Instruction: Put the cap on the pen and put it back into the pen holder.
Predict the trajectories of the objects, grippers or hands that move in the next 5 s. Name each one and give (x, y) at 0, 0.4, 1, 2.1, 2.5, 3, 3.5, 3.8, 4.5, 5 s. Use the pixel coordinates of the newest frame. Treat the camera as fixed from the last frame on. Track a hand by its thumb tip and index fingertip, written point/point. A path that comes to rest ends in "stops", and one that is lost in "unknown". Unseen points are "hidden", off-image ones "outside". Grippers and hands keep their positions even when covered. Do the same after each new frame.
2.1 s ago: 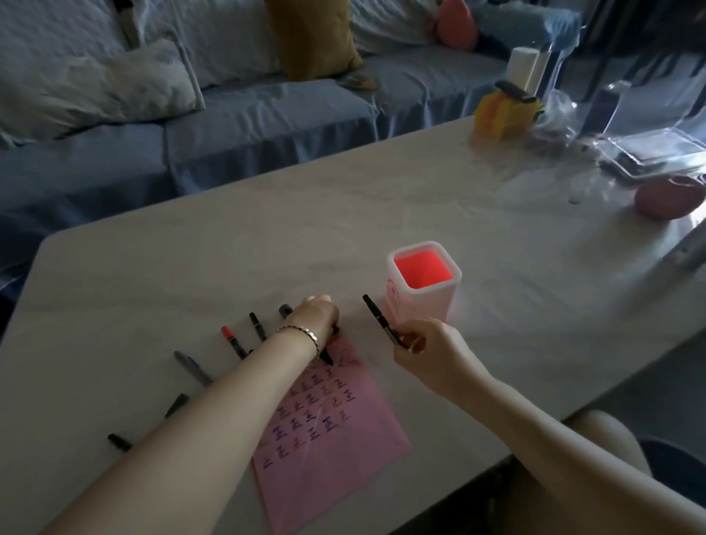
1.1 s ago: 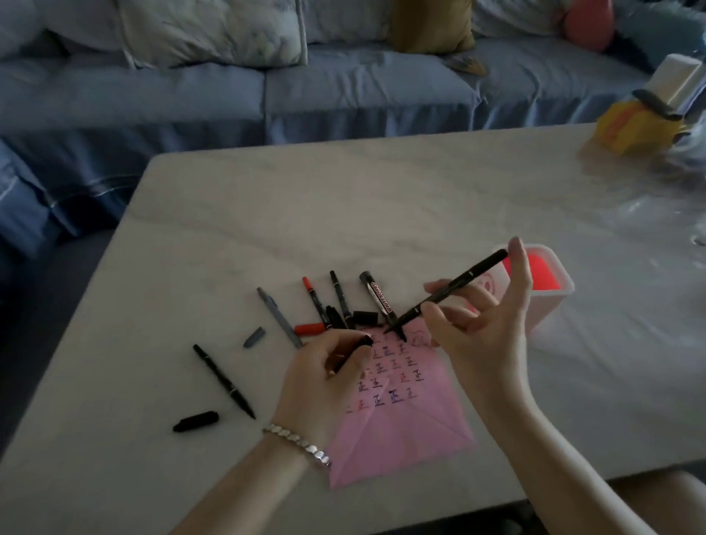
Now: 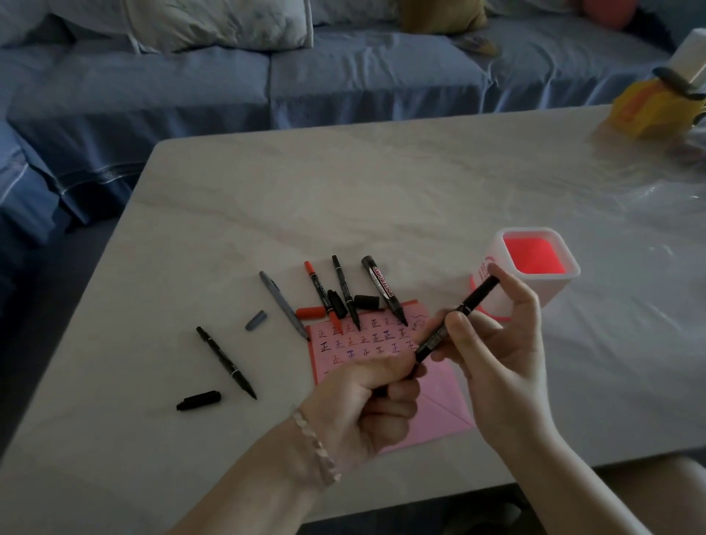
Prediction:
thin black marker pen: (455, 320) (477, 331) (554, 268) (521, 265) stops
slim black pen cap: (393, 381) (426, 351) hidden hidden hidden hidden hidden hidden hidden hidden
thick black marker with white label: (384, 289) (384, 289) (384, 289) (440, 315) (463, 328) (465, 310) (449, 355) (443, 374) (440, 362) (552, 265)
wide black marker cap: (368, 302) (368, 302) (368, 302) (368, 307) (389, 291) (362, 357) (378, 371) (379, 378) (387, 359) (519, 264)
left hand: (418, 363)/(418, 377) (451, 339)/(438, 350) (387, 321)/(397, 327) (360, 292)/(371, 281) (397, 292)/(396, 282) (386, 359)/(388, 343) (410, 384)/(405, 374) (407, 392)/(394, 383) (410, 361)/(405, 350) (358, 326)/(366, 328)
right hand: (453, 321)/(477, 264) (477, 323)/(507, 300) (541, 273)/(552, 260) (425, 315)/(432, 277) (448, 325)/(468, 265) (456, 322)/(508, 269) (455, 333)/(455, 348) (441, 344)/(449, 381) (450, 339)/(452, 361) (543, 264)/(556, 255)

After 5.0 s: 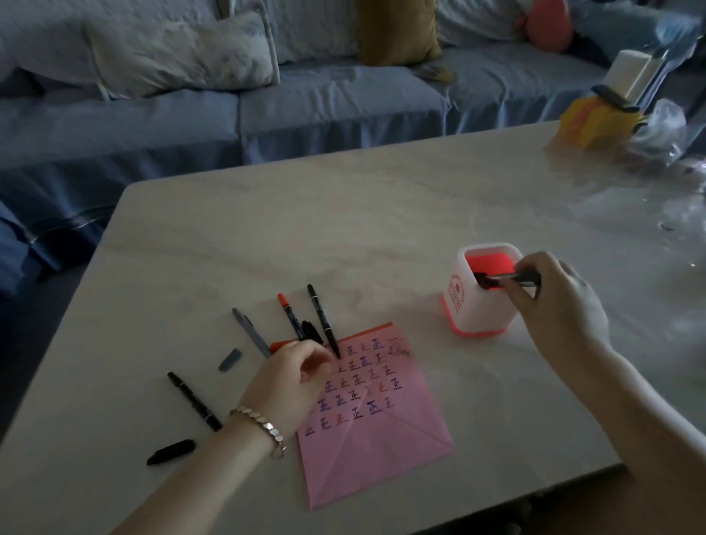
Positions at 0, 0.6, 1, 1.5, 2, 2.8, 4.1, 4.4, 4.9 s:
thick black marker with white label: (511, 279) (487, 272) stops
thin black marker pen: (323, 320) (323, 320) (344, 309) (351, 298) (401, 339) (414, 348) (428, 368) (565, 271) (497, 285)
slim black pen cap: (311, 332) (317, 333) (323, 331) (257, 355) (318, 375) (336, 406) (367, 376) (518, 266) hidden
left hand: (330, 357)/(338, 358) (317, 323)/(325, 314) (320, 322)/(315, 318) (262, 361)/(255, 358) (336, 375)/(335, 368) (355, 409)/(355, 398) (384, 377)/(386, 368) (336, 337)/(344, 325) (294, 338)/(294, 322)
right hand: (504, 278)/(515, 269) (449, 368)/(450, 343) (359, 343)/(352, 329) (364, 304)/(356, 287) (391, 353)/(423, 264) (397, 363)/(465, 285) (420, 347)/(417, 369) (549, 255)/(548, 253) (498, 332)/(507, 303)

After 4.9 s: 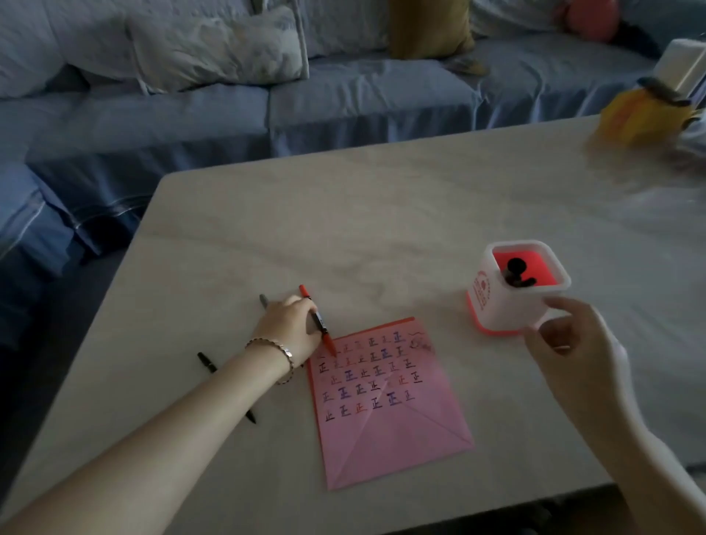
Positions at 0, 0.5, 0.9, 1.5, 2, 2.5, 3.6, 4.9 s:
red marker pen: (318, 320) (318, 320) (307, 315) (386, 306) (445, 347) (417, 369) (415, 390) (528, 274)
red pen cap: (304, 336) (308, 336) (238, 335) (296, 371) (342, 393) (347, 400) hidden hidden
left hand: (317, 326)/(317, 311) (308, 336)/(310, 331) (257, 326)/(252, 328) (317, 366)/(317, 359) (373, 391)/(369, 385) (383, 397)/(385, 392) (379, 409)/(375, 429) (303, 376)/(306, 383)
right hand: (525, 330)/(536, 301) (380, 371)/(374, 356) (315, 311)/(320, 301) (384, 307)/(379, 302) (431, 350)/(433, 342) (395, 370)/(407, 367) (375, 382)/(384, 400) (414, 370)/(404, 356)

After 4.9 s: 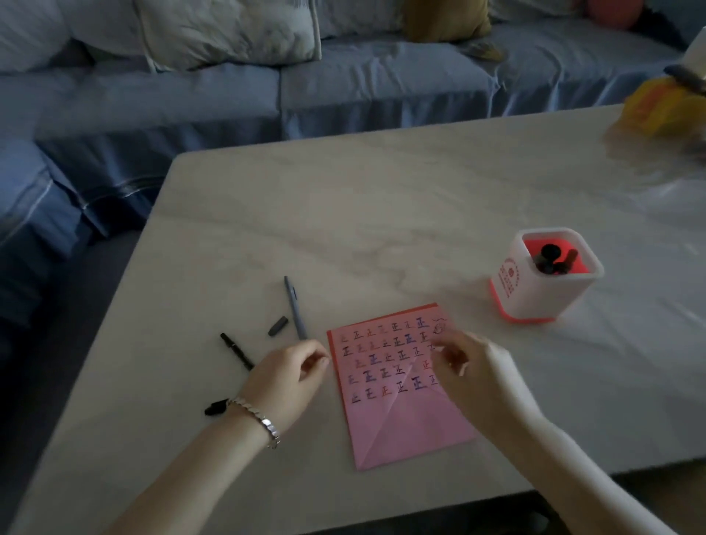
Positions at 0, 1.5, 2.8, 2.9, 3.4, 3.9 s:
gray pen: (296, 310) (471, 318) (474, 349) (472, 332) (620, 255) (572, 269)
gray pen cap: (278, 325) (364, 344) (388, 369) (393, 358) hidden hidden
left hand: (330, 358)/(334, 365) (370, 350)/(379, 343) (410, 367)/(416, 371) (415, 355)/(426, 362) (405, 344)/(421, 345) (324, 355)/(334, 350)
right hand: (443, 354)/(433, 341) (441, 318)/(427, 320) (445, 355)/(428, 356) (435, 338)/(433, 344) (602, 257)/(606, 243) (544, 325)/(558, 285)

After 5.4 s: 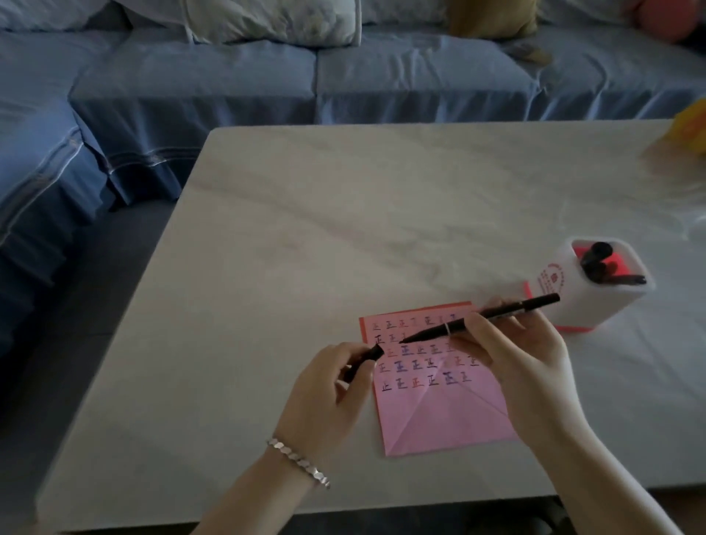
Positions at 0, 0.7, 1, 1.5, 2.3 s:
thin black marker pen: (481, 318) (487, 343) (505, 349) (508, 347) (666, 272)
slim black pen cap: (364, 360) (404, 364) (422, 371) (437, 355) hidden
left hand: (372, 360)/(383, 356) (425, 369)/(424, 351) (457, 373)/(449, 370) (460, 347)/(452, 366) (470, 295)/(472, 295)
right hand: (464, 317)/(476, 314) (465, 346)/(462, 353) (469, 354)/(470, 360) (481, 346)/(475, 348) (633, 278)/(632, 296)

